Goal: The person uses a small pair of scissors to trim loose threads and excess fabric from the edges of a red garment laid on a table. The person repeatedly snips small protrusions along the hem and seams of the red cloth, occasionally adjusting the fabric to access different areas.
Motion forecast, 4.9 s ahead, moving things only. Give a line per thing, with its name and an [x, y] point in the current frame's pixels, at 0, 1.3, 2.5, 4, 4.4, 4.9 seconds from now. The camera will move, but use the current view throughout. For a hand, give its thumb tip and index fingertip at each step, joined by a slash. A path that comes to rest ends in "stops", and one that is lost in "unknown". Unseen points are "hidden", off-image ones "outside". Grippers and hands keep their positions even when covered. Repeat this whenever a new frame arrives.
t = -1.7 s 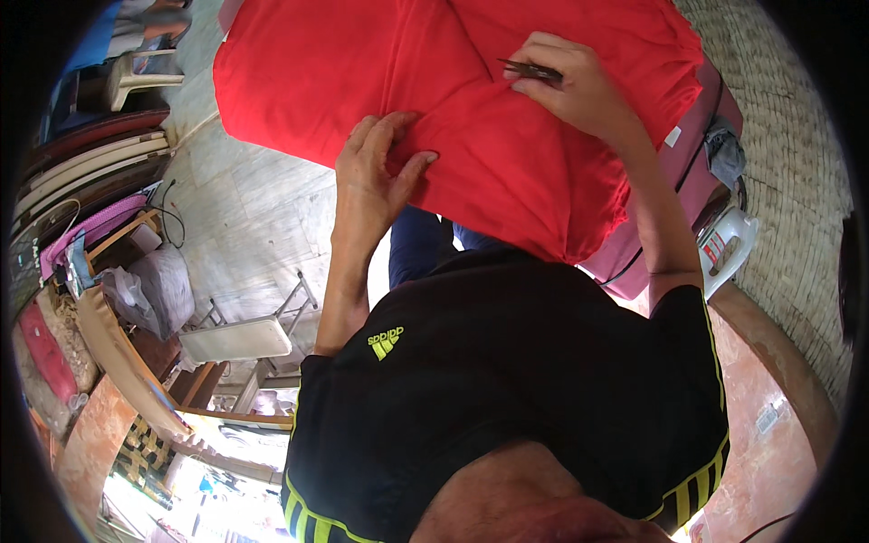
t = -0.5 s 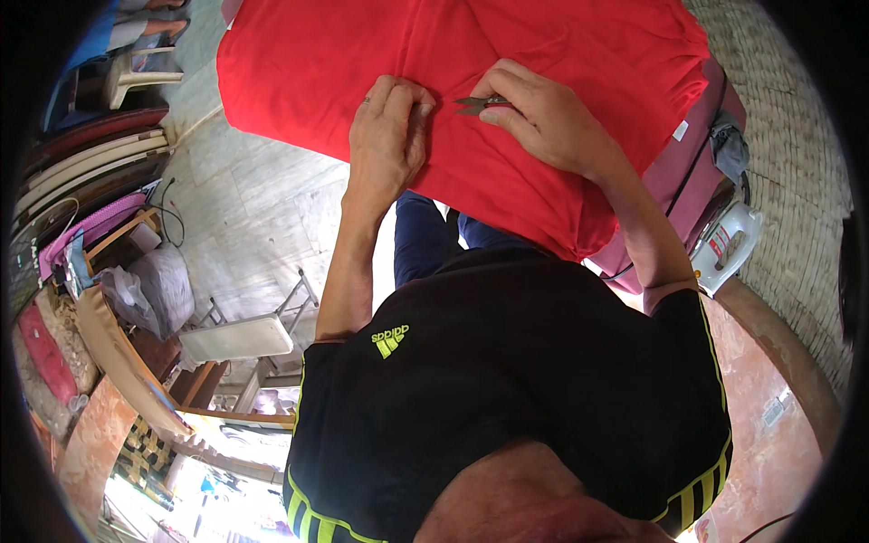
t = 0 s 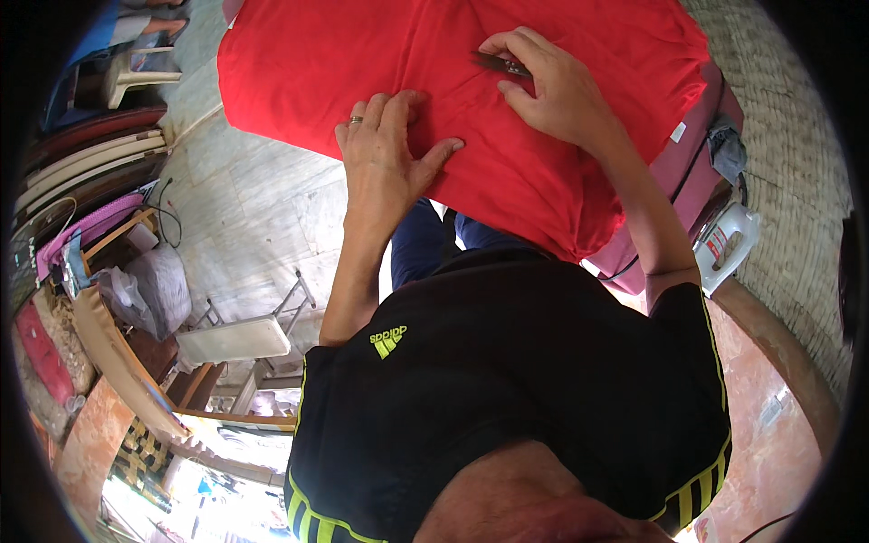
small dark thread snips: [502, 65] [544, 87] [449, 128] [532, 134] [507, 138] [504, 139]
left hand: [450, 140]/[419, 103] [429, 138]/[401, 138] [392, 148]/[394, 142] [469, 157]/[468, 139] [458, 147]/[456, 144] [461, 146]/[460, 144]
right hand: [502, 80]/[491, 51] [498, 95]/[499, 73] [451, 138]/[446, 122] [514, 144]/[513, 121] [508, 152]/[510, 131] [510, 151]/[514, 135]

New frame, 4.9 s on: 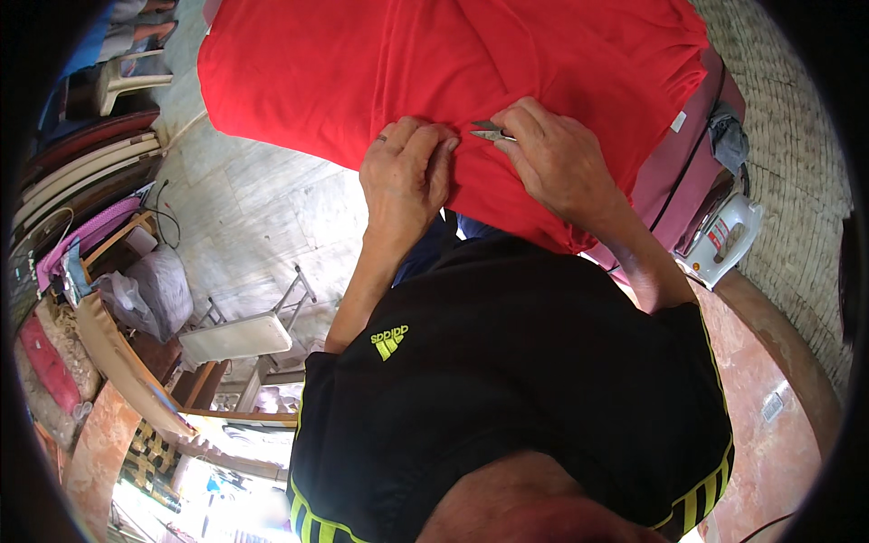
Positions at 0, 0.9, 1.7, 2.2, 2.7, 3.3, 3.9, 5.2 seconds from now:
small dark thread snips: [494, 132] [497, 130] [518, 128] [525, 121] [484, 115] [496, 111] [452, 131] [448, 137]
left hand: [449, 141]/[448, 139] [443, 144]/[445, 141] [417, 147]/[407, 125] [470, 109]/[459, 99] [435, 103]/[432, 104] [287, 139]/[287, 139] [400, 138]/[400, 132] [380, 125]/[357, 105]
right hand: [501, 144]/[504, 128] [500, 138]/[500, 125] [502, 145]/[501, 124] [502, 130]/[507, 110] [487, 123]/[493, 108] [503, 118]/[497, 111] [453, 140]/[454, 123] [454, 146]/[449, 129]

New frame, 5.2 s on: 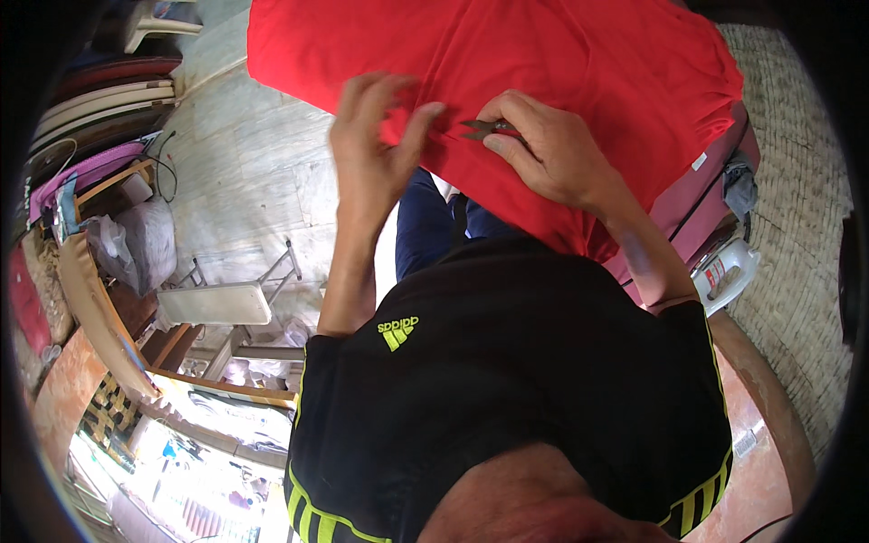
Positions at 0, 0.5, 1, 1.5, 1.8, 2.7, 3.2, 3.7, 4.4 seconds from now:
small dark thread snips: [490, 129] [504, 119] [539, 112] [539, 106] [544, 116] [532, 63] [517, 109] [518, 103] [559, 151]
red shirt: [502, 88] [502, 88] [502, 88] [502, 88] [502, 88] [519, 67] [513, 71] [508, 73] [501, 81]
left hand: [424, 104]/[407, 78] [293, 124]/[277, 96] [392, 94]/[384, 85] [399, 95]/[396, 75] [427, 120]/[436, 96] [467, 110]/[464, 100] [462, 94]/[478, 100] [458, 93]/[482, 96] [467, 165]/[474, 159]
right hand: [494, 139]/[492, 122] [500, 127]/[497, 112] [513, 136]/[521, 106] [511, 122]/[520, 101] [516, 131]/[517, 102] [531, 67]/[532, 48] [492, 110]/[494, 85] [511, 113]/[514, 86] [565, 149]/[554, 133]

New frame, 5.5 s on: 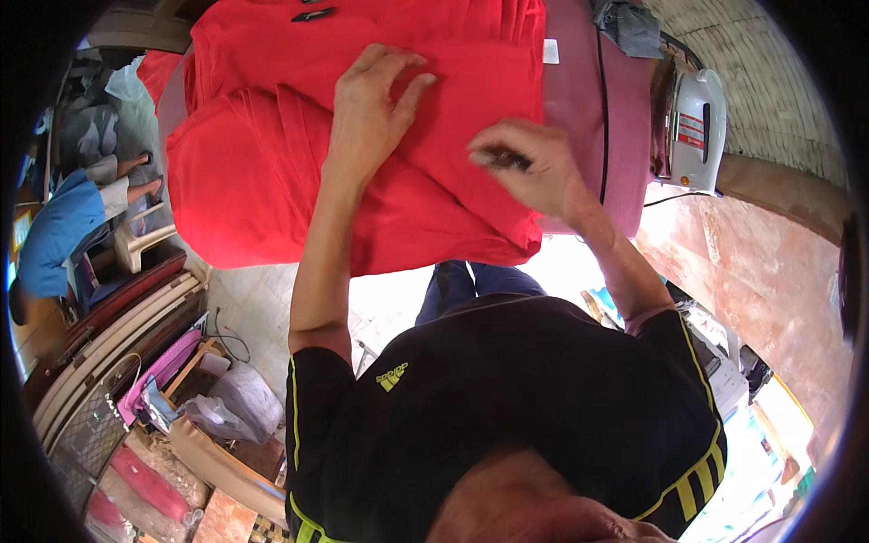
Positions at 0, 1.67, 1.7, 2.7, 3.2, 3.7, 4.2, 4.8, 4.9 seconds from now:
small dark thread snips: [506, 159] [507, 108] [506, 106] [535, 91] [400, 71] hidden hidden [91, 115] hidden
red shirt: [373, 152] [383, 141] [382, 141] [364, 106] [364, 106] [364, 106] [364, 106] hidden hidden
left hand: [430, 83]/[424, 67] [456, 92]/[460, 87] [455, 92]/[460, 87] [304, 310]/[297, 298] [252, 334]/[243, 327] [125, 471]/[110, 466] [50, 333]/[39, 334] [52, 199]/[46, 200] [63, 181]/[58, 180]
right hand: [483, 168]/[472, 152] [506, 117]/[514, 107] [505, 115]/[513, 106] [527, 91]/[521, 80] [361, 99]/[366, 93] [83, 441]/[73, 417] [31, 273]/[31, 269] [89, 122]/[93, 123] [120, 106]/[126, 107]

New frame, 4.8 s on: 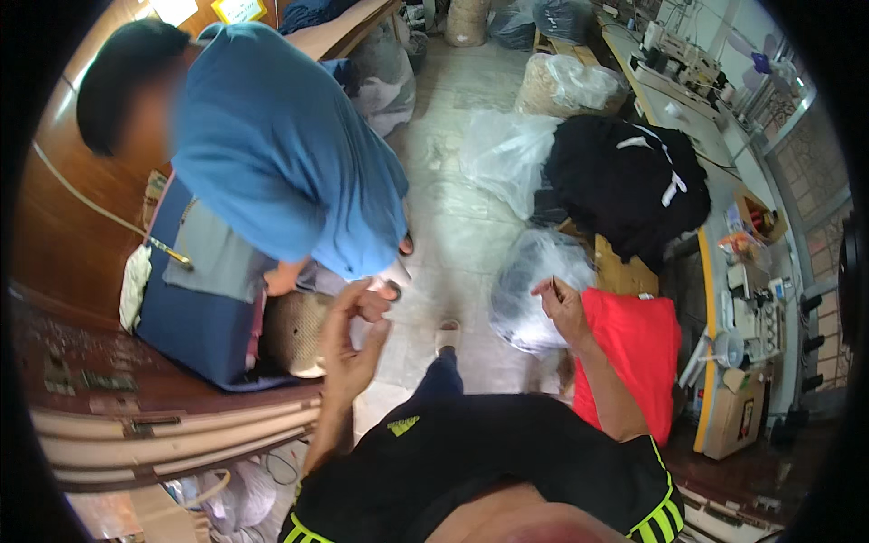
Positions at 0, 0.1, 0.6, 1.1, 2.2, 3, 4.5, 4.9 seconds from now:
small dark thread snips: [557, 291] hidden hidden hidden hidden hidden outside outside
left hand: [387, 324]/[368, 285] [408, 271]/[395, 237] [409, 134]/[400, 122] [402, 49]/[397, 45] [364, 20]/[351, 21] [376, 10]/[361, 12] outside [370, 14]/[357, 16]
right hand: [542, 290]/[537, 298] [538, 292]/[535, 301] [544, 253]/[542, 263] [535, 136]/[532, 141] [510, 80]/[510, 85] [500, 48]/[502, 51] outside outside

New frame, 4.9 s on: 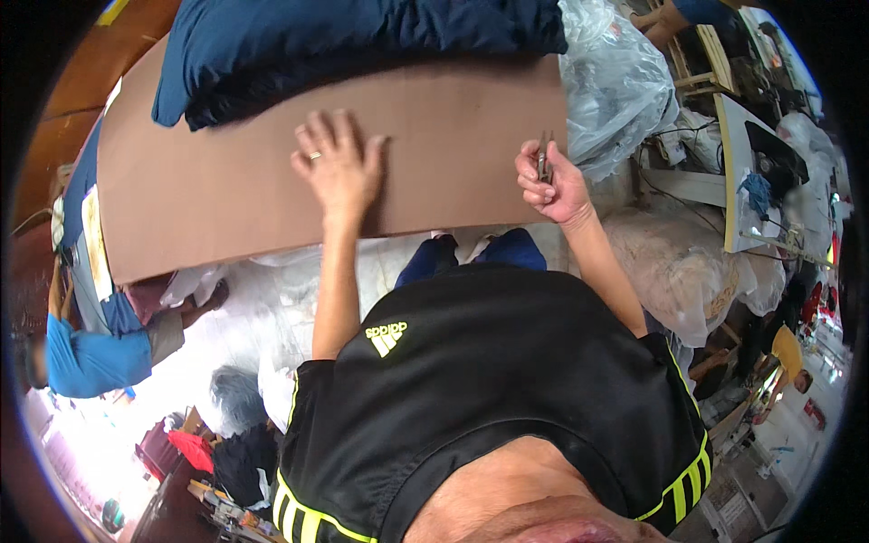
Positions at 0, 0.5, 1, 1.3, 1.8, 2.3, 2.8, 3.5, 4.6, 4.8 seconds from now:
small dark thread snips: [545, 162] [539, 163] [531, 165] [532, 169] [522, 145] [504, 117] [501, 113] [501, 112] [497, 113] [508, 109]
left hand: [378, 141]/[342, 113] [504, 179]/[507, 138] [517, 123]/[514, 85] [495, 117]/[495, 97] [434, 78]/[452, 69] [395, 65]/[434, 64] [398, 65]/[436, 64] [398, 66]/[434, 64] [420, 72]/[439, 67] [464, 122]/[463, 97]
right hand: [549, 143]/[524, 150] [552, 151]/[523, 163] [541, 152]/[516, 165] [541, 153]/[516, 166] [532, 131]/[501, 141] [511, 96]/[488, 105] [508, 95]/[485, 103] [506, 93]/[483, 102] [504, 93]/[486, 101] [519, 87]/[494, 98]

